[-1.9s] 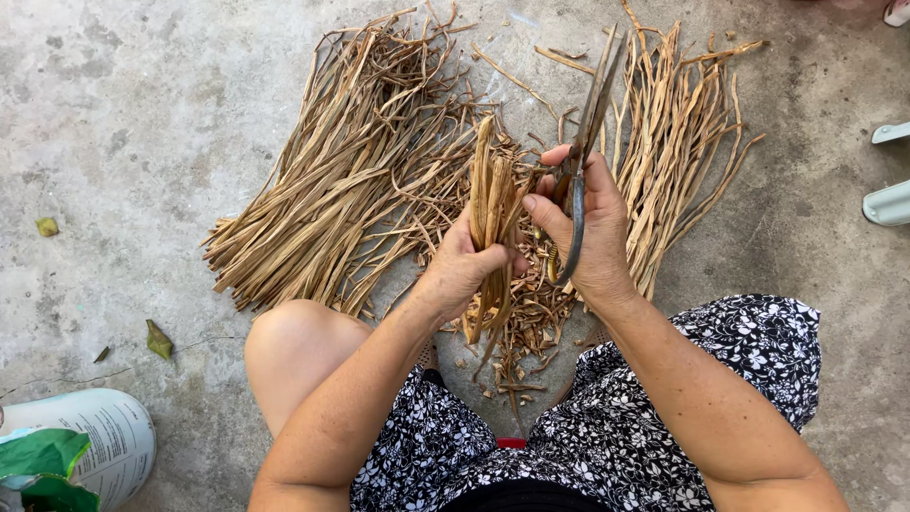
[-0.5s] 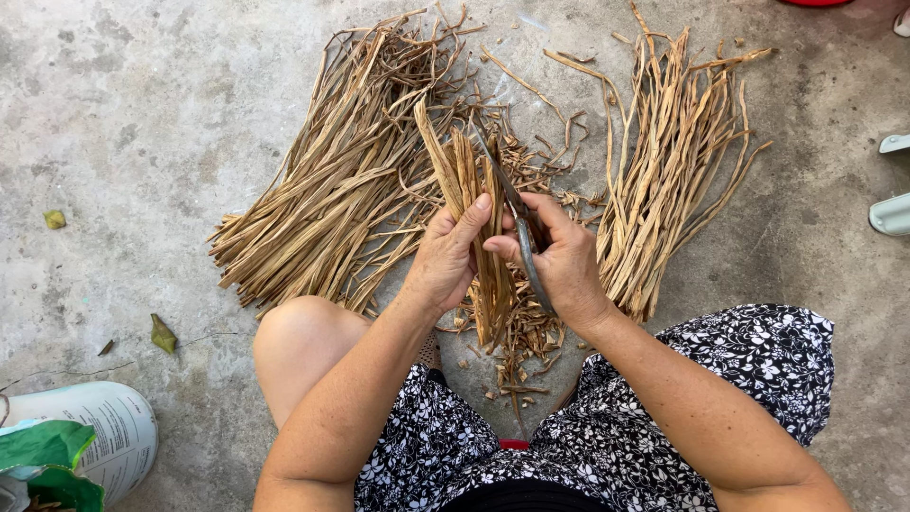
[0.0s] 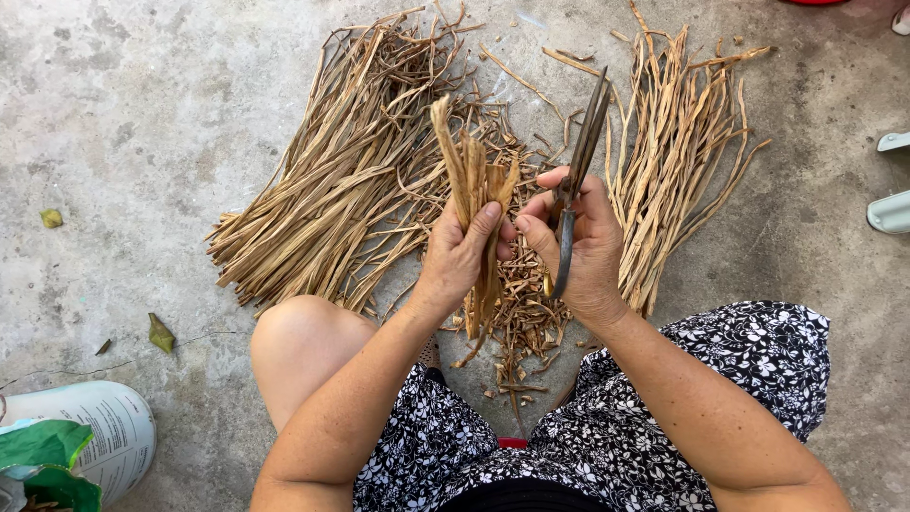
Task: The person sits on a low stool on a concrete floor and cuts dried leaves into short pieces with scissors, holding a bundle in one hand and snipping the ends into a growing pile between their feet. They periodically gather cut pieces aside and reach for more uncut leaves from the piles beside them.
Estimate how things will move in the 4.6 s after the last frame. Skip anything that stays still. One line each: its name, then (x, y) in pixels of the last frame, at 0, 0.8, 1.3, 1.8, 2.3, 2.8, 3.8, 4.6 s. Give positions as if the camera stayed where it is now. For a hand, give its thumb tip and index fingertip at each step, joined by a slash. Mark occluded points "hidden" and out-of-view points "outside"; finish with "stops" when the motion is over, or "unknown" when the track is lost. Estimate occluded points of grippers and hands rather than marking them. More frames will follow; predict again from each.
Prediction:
metal scissors: (570, 188) (573, 167) (554, 185) (523, 206) (509, 211) (514, 210) (569, 173) (529, 200)
bundle of dried leaves: (478, 213) (507, 218) (480, 216) (468, 213) (455, 211) (461, 209) (486, 212) (475, 202)
left hand: (492, 203)/(501, 195) (527, 231)/(525, 193) (499, 212)/(498, 208) (477, 205)/(489, 198) (460, 196)/(473, 200) (467, 197)/(487, 202) (516, 208)/(516, 195) (499, 193)/(506, 190)
right hand: (520, 218)/(542, 180) (526, 209)/(545, 171) (513, 216)/(535, 169) (490, 245)/(518, 186) (479, 258)/(512, 191) (480, 261)/(515, 188) (525, 211)/(550, 162) (496, 236)/(512, 194)

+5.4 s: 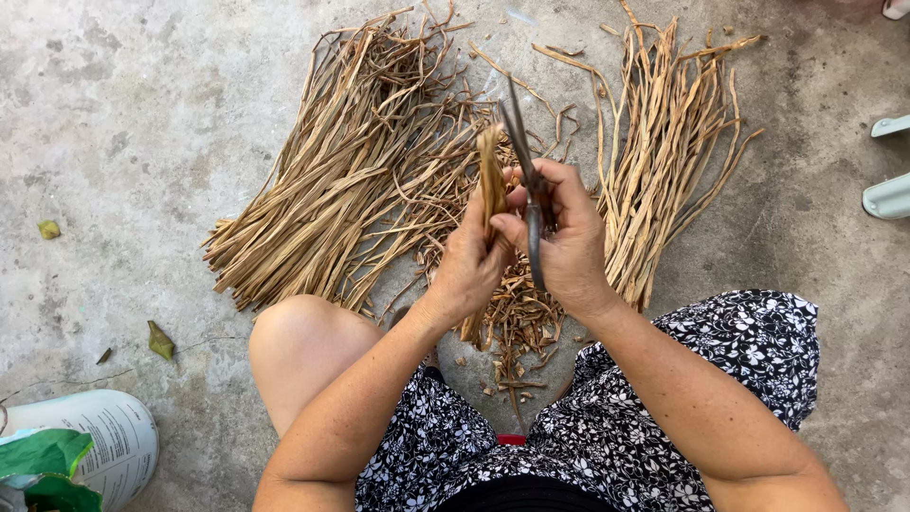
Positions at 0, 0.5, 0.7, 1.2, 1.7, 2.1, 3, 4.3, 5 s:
metal scissors: (530, 188) (583, 142) (593, 133) (583, 134) (538, 201) (556, 188) (574, 178) (661, 137) (570, 169)
bundle of dried leaves: (492, 220) (518, 208) (509, 216) (482, 224) (425, 210) (433, 219) (453, 216) (516, 158) (458, 162)
left hand: (518, 221)/(504, 165) (508, 235)/(507, 164) (528, 242)/(504, 161) (508, 224)/(510, 217) (461, 205)/(460, 202) (468, 209)/(469, 223) (498, 221)/(486, 196) (419, 80)/(466, 95) (383, 52)/(429, 70)
right hand: (498, 220)/(522, 172) (532, 180)/(560, 137) (543, 173)/(565, 130) (540, 180)/(553, 139) (516, 242)/(519, 189) (526, 222)/(531, 184) (537, 221)/(546, 168) (584, 163)/(618, 129) (521, 195)/(535, 154)

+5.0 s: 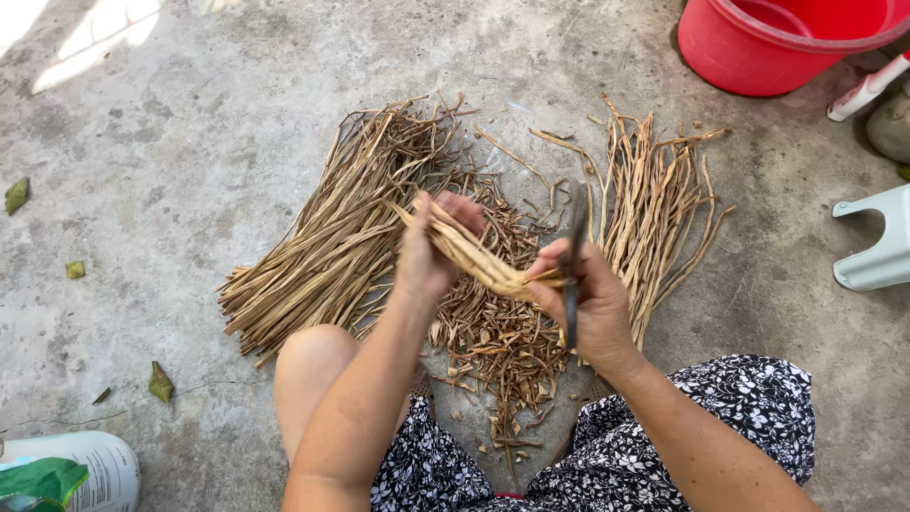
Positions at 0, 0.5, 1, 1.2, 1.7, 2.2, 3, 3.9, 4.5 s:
metal scissors: (572, 270) (516, 351) (534, 313) (566, 258) (542, 232) (535, 233) (559, 250) (569, 222) (556, 223)
bundle of dried leaves: (476, 259) (367, 211) (360, 187) (386, 195) (441, 210) (431, 202) (425, 209) (404, 219) (425, 236)
left hand: (419, 170)/(455, 184) (336, 133)/(357, 121) (367, 173)/(392, 166) (391, 190)/(423, 187) (448, 221)/(471, 225) (438, 218)/(462, 222) (430, 226)/(453, 228) (411, 225)/(438, 232) (425, 249)/(452, 264)
right hand: (530, 289)/(542, 257) (510, 370)/(500, 343) (528, 349)/(524, 317) (541, 292)/(549, 241) (517, 267)/(536, 219) (519, 273)/(530, 222) (530, 274)/(541, 240) (548, 239)/(546, 229) (537, 250)/(538, 239)

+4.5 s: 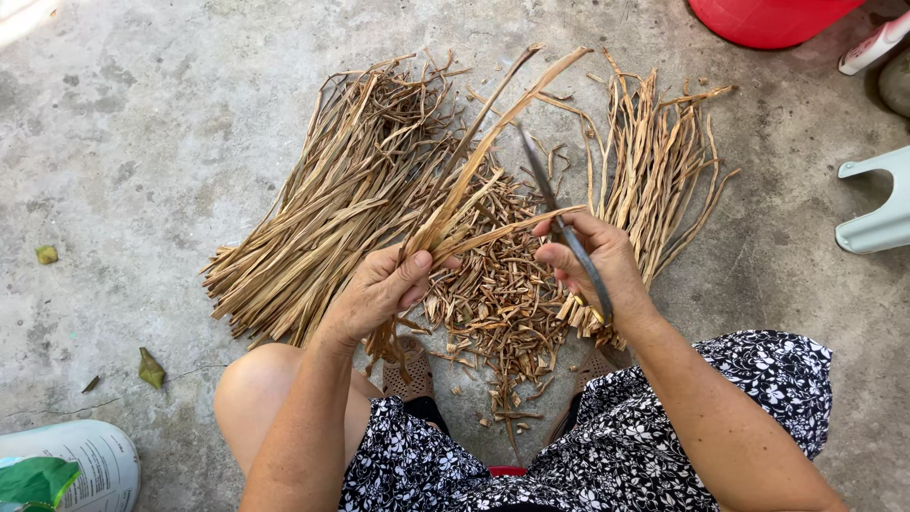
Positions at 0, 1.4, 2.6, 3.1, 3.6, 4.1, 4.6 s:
metal scissors: (559, 220) (610, 189) (509, 205) (519, 188) (502, 194) (600, 167) (892, 162)
bundle of dried leaves: (427, 239) (411, 244) (312, 256) (274, 247) (344, 193) (562, 188) (629, 259)
left hand: (427, 254)/(455, 266) (411, 259)/(438, 268) (299, 261)/(354, 268) (259, 252)/(313, 261) (344, 154)/(370, 170) (581, 231)/(536, 135) (610, 313)/(617, 300)
right hand: (540, 250)/(540, 235) (591, 217)/(578, 213) (493, 216)/(491, 226) (510, 200)/(501, 216) (463, 256)/(476, 208) (547, 212)/(558, 173) (854, 139)/(862, 128)

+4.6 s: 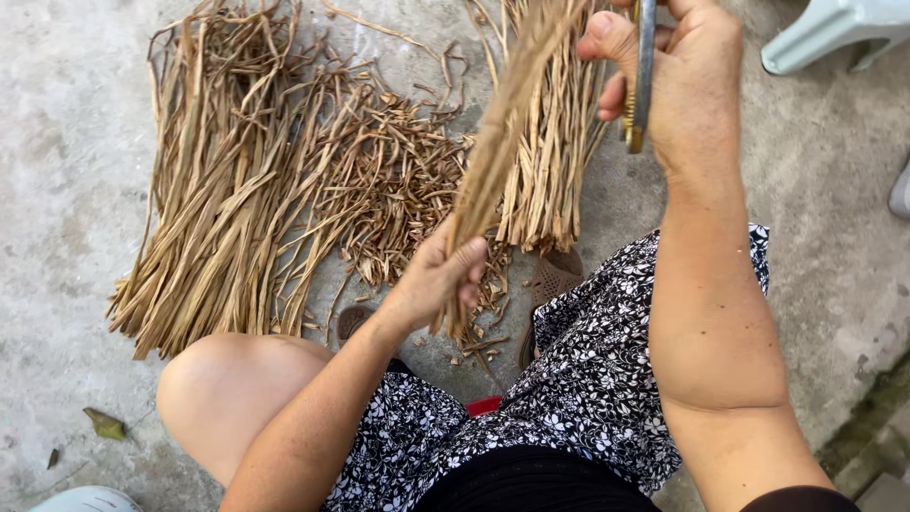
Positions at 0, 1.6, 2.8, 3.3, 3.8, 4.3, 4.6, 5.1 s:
metal scissors: (643, 36) outside hidden (599, 54) (639, 176) (612, 219) (525, 258) (439, 292)
bundle of dried leaves: (483, 185) (576, 92) hidden hidden hidden hidden hidden hidden
bundle of dried leaves: hidden hidden (303, 267) (316, 278) (175, 336) outside outside (286, 373)
left hand: (477, 244)/(487, 226) (594, 175)/(562, 137) (310, 257)/(284, 214) (324, 262)/(306, 253) (234, 331)/(225, 310) outside outside (224, 366)/(270, 352)
right hand: (601, 21)/(612, 4) outside unknown

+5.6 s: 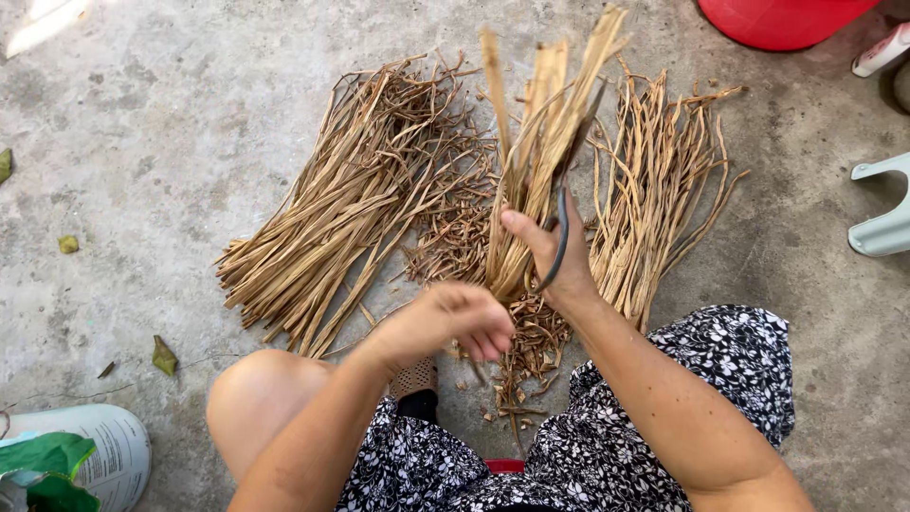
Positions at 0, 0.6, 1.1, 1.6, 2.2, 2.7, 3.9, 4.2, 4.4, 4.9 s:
metal scissors: (564, 178) (472, 286) (481, 262) (533, 225) (537, 222) (536, 223) (538, 227) (544, 230) (572, 192) (587, 152)
bundle of dried leaves: (533, 192) (435, 235) (398, 225) (409, 228) (412, 230) (396, 230) (395, 232) (398, 233) (410, 233) (460, 240)
left hand: (494, 312)/(502, 326) (450, 232)/(456, 214) (412, 215)/(420, 193) (430, 221)/(438, 209) (440, 229)/(438, 200) (423, 219)/(416, 200) (431, 222)/(429, 216) (434, 224)/(432, 218) (447, 230)/(445, 223) (483, 238)/(495, 241)
right hand: (506, 214)/(524, 179) (444, 309)/(445, 269) (469, 305)/(480, 250) (519, 268)/(533, 210) (518, 259)/(533, 208) (520, 259)/(533, 211) (524, 265)/(536, 215) (532, 264)/(543, 226) (543, 228)/(551, 205) (537, 205)/(552, 175)

